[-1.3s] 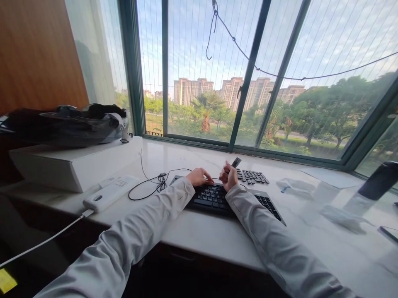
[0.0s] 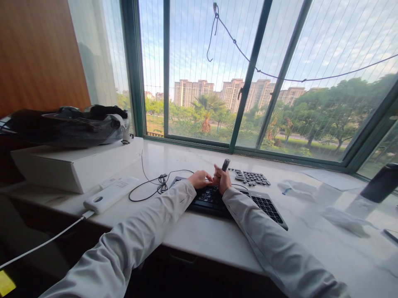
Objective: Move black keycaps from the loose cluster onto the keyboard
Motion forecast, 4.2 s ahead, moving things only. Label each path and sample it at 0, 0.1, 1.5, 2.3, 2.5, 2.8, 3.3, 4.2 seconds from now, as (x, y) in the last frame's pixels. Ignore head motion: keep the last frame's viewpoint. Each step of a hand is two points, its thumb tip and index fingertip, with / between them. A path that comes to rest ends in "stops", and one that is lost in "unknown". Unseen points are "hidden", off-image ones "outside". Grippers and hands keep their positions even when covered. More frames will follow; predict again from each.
black-handled prying tool: (225, 167) (224, 168) (216, 176) (220, 175) (235, 174) (257, 178) (252, 178) (252, 178)
black keycap: hidden hidden hidden (212, 174) (213, 173) (213, 175) (218, 167) (222, 168)
left hand: (213, 185)/(213, 184) (214, 186)/(213, 185) (214, 175)/(214, 173) (213, 174)/(213, 172) (213, 174)/(213, 173) (213, 176)/(213, 174) (218, 169)/(216, 168) (221, 169)/(221, 167)

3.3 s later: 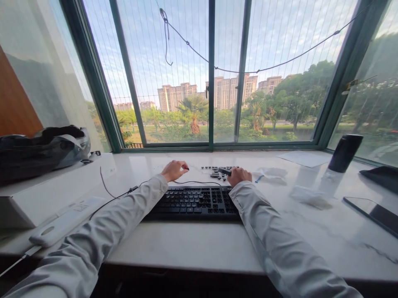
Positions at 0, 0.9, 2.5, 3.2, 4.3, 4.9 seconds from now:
black-handled prying tool: (225, 172) (224, 173) (228, 164) (194, 166) hidden (198, 167)
black keycap: (188, 169) (198, 168) (192, 169) hidden hidden hidden
left hand: (188, 171)/(188, 169) (198, 168)/(199, 167) (181, 190)/(182, 187) stops
right hand: (230, 176)/(232, 175) (230, 178)/(232, 177) (216, 163)/(217, 174) (186, 165)/(189, 172) unknown

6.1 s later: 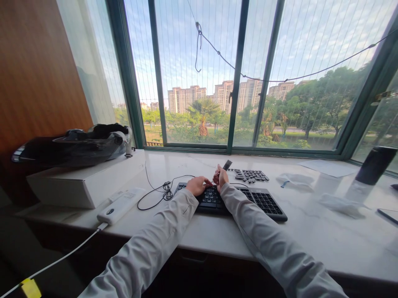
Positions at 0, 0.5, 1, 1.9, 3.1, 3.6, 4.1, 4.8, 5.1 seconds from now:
black-handled prying tool: (226, 166) (224, 166) (224, 166) (219, 164) (248, 177) (251, 178) (253, 178) stops
black keycap: hidden hidden hidden (206, 176) (206, 175) (210, 171) (218, 168) stops
left hand: (211, 185)/(212, 186) (210, 185)/(212, 186) (212, 186)/(212, 184) (208, 176)/(207, 176) (207, 176)/(206, 174) (209, 172)/(208, 170) (218, 169)/(218, 168) stops
right hand: (219, 163)/(219, 173) (216, 163)/(217, 173) (217, 163)/(219, 174) (212, 165)/(216, 172) (252, 177)/(252, 177) (259, 181)/(258, 182) (262, 182)/(260, 182) stops

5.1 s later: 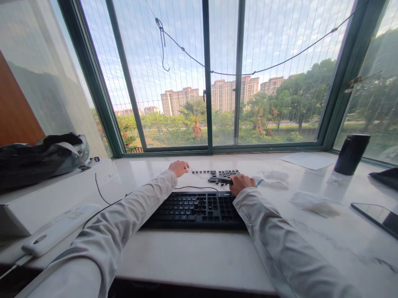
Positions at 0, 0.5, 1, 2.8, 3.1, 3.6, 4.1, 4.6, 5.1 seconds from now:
black-handled prying tool: (225, 180) (228, 177) (219, 166) (179, 169) (177, 177) (176, 176) (177, 176) (211, 180) (217, 183)
black keycap: hidden hidden hidden (163, 186) (161, 183) (161, 184) (162, 185) (161, 183) (175, 177)
left hand: (189, 172)/(189, 170) (171, 190)/(173, 189) (171, 196)/(173, 193) (168, 186)/(169, 185) (166, 182)/(166, 182) (166, 183)/(166, 182) (167, 185)/(168, 182) (164, 184)/(165, 181) (176, 177)/(177, 176)
right hand: (233, 184)/(232, 184) (232, 179)/(233, 179) (206, 161)/(205, 175) (171, 169)/(173, 178) (171, 183)/(175, 185) (170, 183)/(173, 183) (171, 183)/(174, 184) (214, 182)/(217, 183) (224, 185)/(225, 184)

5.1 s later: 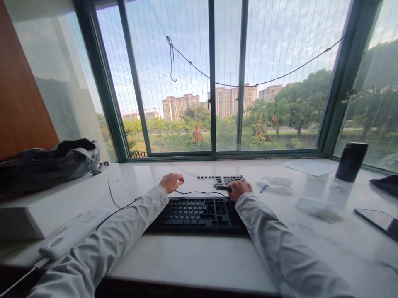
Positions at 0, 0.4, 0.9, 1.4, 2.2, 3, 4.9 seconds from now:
black-handled prying tool: (223, 188) (224, 188) (223, 189) (223, 188) (223, 188) (227, 186) (190, 177)
black keycap: (183, 182) (194, 177) stops
left hand: (183, 182)/(184, 181) (195, 178)/(194, 177) (195, 178)/(195, 177) (195, 178)/(195, 177) (195, 176)/(195, 176) (174, 195)/(175, 194) (176, 200)/(178, 198)
right hand: (230, 190)/(231, 190) (232, 191)/(232, 190) (232, 191)/(232, 190) (232, 191)/(232, 191) (233, 191)/(232, 191) (230, 185)/(232, 186) (181, 178)/(185, 184)

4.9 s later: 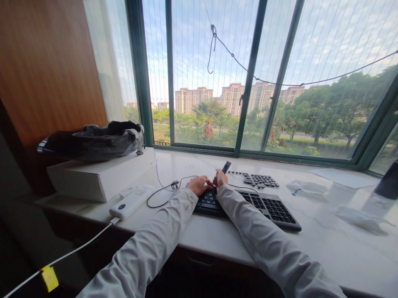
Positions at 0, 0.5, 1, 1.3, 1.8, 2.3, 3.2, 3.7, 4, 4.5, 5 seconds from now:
black-handled prying tool: (225, 169) (223, 168) (222, 170) (222, 170) (226, 166) (253, 188) (268, 185) stops
black keycap: hidden hidden hidden hidden (209, 182) (203, 176) (209, 173) (218, 169) stops
left hand: (213, 189)/(213, 187) (213, 188)/(212, 187) (213, 189)/(211, 186) (213, 189)/(211, 186) (211, 184)/(211, 183) (204, 177)/(205, 176) (211, 174)/(208, 174) (220, 169)/(218, 169) stops
right hand: (216, 169)/(220, 175) (215, 166)/(218, 176) (213, 169)/(218, 178) (212, 169)/(216, 179) (217, 164)/(219, 174) (253, 184)/(253, 185) (271, 185)/(269, 187) stops

